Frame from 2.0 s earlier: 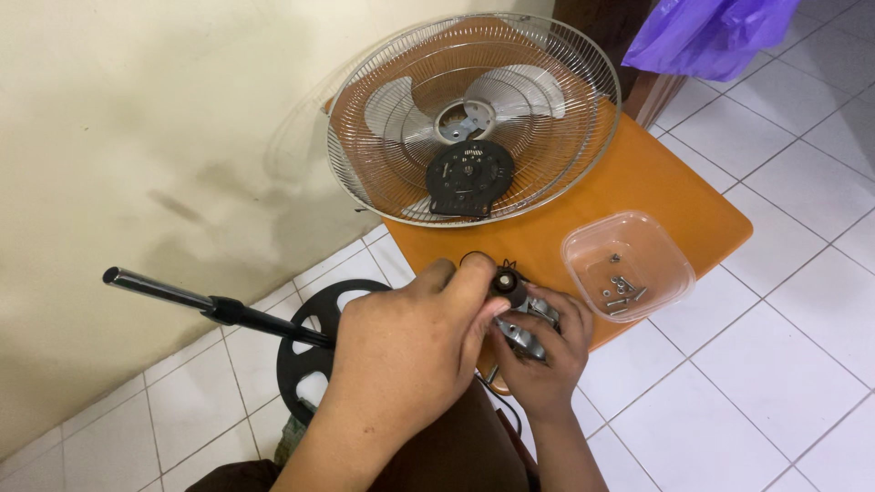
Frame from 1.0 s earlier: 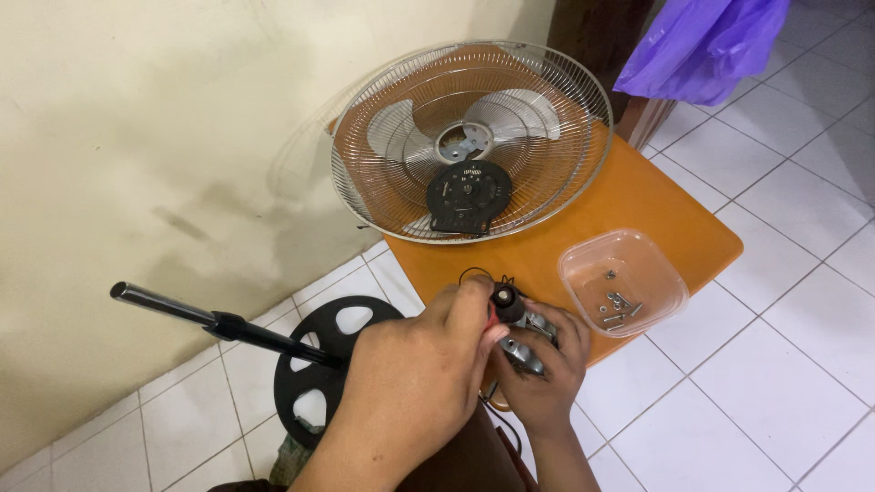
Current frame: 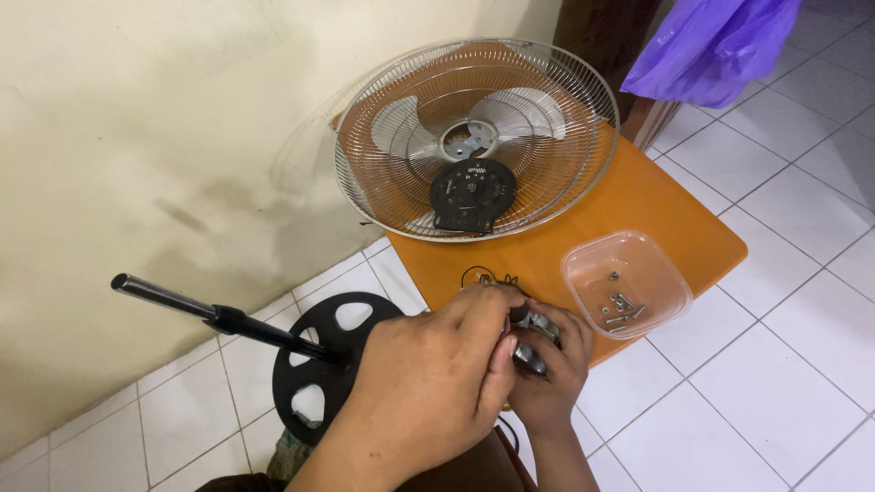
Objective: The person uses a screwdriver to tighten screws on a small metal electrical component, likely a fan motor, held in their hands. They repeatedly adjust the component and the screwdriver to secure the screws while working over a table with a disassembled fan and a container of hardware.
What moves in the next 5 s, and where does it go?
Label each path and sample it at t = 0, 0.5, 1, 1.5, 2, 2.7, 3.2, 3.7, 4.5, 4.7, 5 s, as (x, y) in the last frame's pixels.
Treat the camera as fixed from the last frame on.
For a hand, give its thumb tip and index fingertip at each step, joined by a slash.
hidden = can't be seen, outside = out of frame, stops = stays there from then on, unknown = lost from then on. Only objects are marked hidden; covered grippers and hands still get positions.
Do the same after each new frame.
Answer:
red and black screwdriver: (505, 325) (488, 313) (498, 315) (506, 321) (495, 322) (495, 311) (495, 331) (486, 324) (473, 315) (477, 318) (481, 316)
left hand: (510, 346)/(507, 306) (512, 327)/(472, 311) (508, 335)/(485, 305) (523, 337)/(506, 305) (490, 338)/(509, 258) (491, 325)/(509, 254) (491, 336)/(516, 271) (502, 343)/(526, 277) (474, 300)/(457, 274) (471, 314)/(455, 281) (481, 322)/(480, 269)

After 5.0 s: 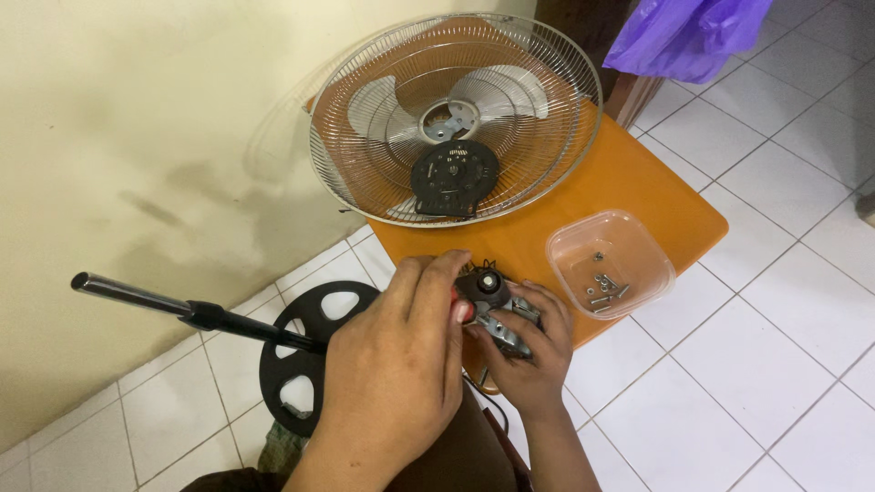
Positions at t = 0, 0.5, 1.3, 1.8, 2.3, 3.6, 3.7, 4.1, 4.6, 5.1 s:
red and black screwdriver: (461, 305) (460, 297) (472, 318) (481, 315) (475, 313) (458, 291) (464, 290) (477, 289) stops
left hand: (461, 310)/(458, 256) (469, 303)/(457, 274) (478, 336)/(458, 306) (492, 325)/(472, 298) (487, 305)/(461, 285) (484, 294)/(449, 285) (477, 302)/(461, 266) (489, 304)/(481, 264) (504, 303)/(478, 244) (494, 304)/(498, 251)

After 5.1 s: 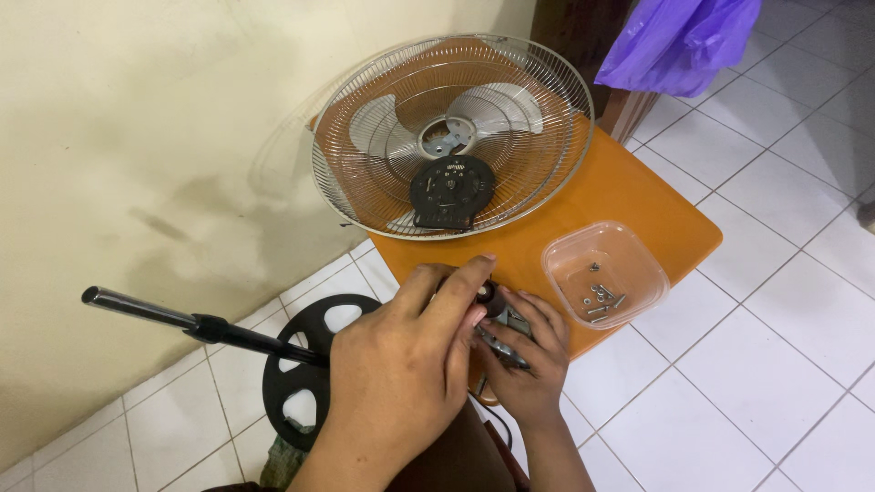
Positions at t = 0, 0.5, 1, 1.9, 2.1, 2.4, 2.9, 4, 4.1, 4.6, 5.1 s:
red and black screwdriver: (466, 305) (453, 299) (446, 275) (452, 279) (450, 278) (451, 277) (452, 294) (455, 301) (457, 304) (464, 317) (448, 304)
left hand: (481, 313)/(484, 262) (474, 299)/(452, 272) (457, 281)/(446, 240) (458, 281)/(456, 235) (458, 277)/(454, 233) (457, 274)/(453, 227) (445, 285)/(446, 216) (475, 303)/(442, 300) (471, 302)/(444, 303) (471, 323)/(471, 281) (476, 311)/(442, 299)

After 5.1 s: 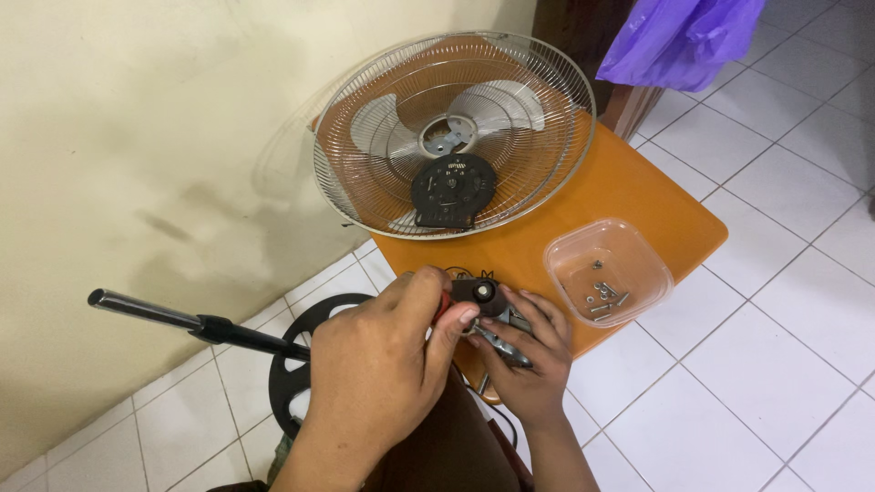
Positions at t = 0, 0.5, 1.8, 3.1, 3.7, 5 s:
red and black screwdriver: (446, 302) (443, 305) (449, 302) (450, 306) (440, 299) (459, 317)
left hand: (474, 308)/(440, 297) (453, 307)/(432, 291) (451, 309)/(450, 266) (453, 322)/(444, 274) (467, 305)/(430, 290) (462, 320)/(473, 268)

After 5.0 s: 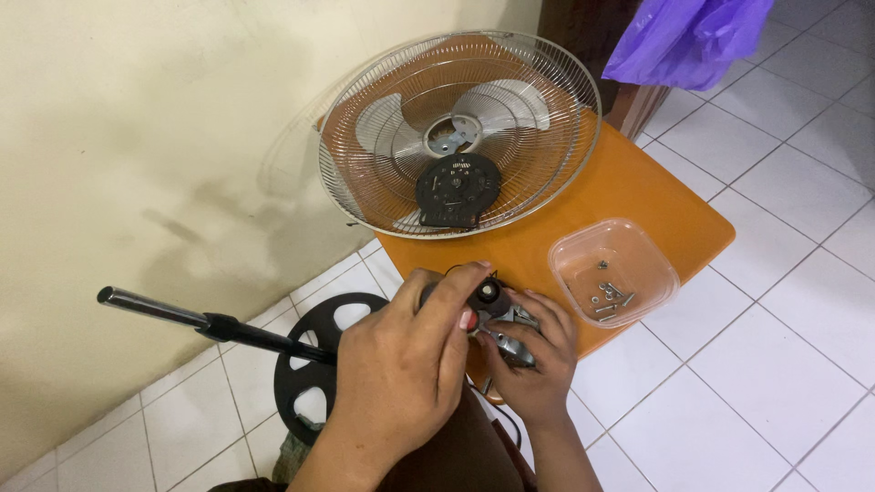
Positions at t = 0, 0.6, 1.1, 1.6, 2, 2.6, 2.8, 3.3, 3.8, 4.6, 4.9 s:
red and black screwdriver: (463, 316) (448, 307) (445, 307) (471, 319) (463, 313) (473, 325) (470, 320) (469, 323) (464, 319) (464, 313) (461, 307)
left hand: (466, 319)/(477, 267) (448, 316)/(440, 274) (472, 304)/(444, 290) (470, 328)/(480, 269) (481, 317)/(461, 291) (470, 319)/(471, 280) (484, 317)/(468, 285) (474, 340)/(462, 273) (470, 331)/(466, 285) (461, 340)/(465, 277) (481, 323)/(461, 285)

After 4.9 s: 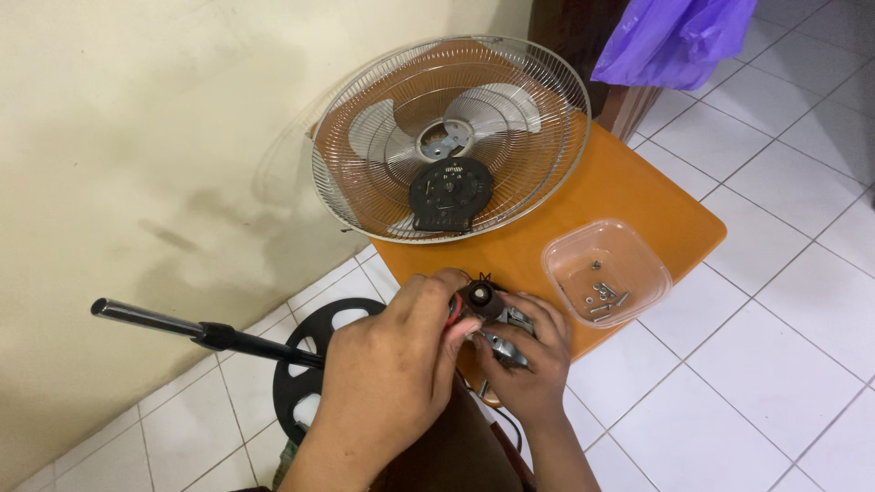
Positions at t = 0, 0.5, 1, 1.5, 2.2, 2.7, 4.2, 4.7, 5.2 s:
red and black screwdriver: (454, 309) (455, 309) (448, 311) (443, 308) (453, 307) (451, 306) (436, 307) (455, 324) (451, 317)
left hand: (473, 323)/(453, 287) (464, 316)/(458, 255) (453, 322)/(446, 271) (472, 307)/(443, 290) (469, 318)/(472, 276) (447, 322)/(443, 256) (455, 311)/(435, 287) (475, 323)/(462, 298) (476, 323)/(453, 264)

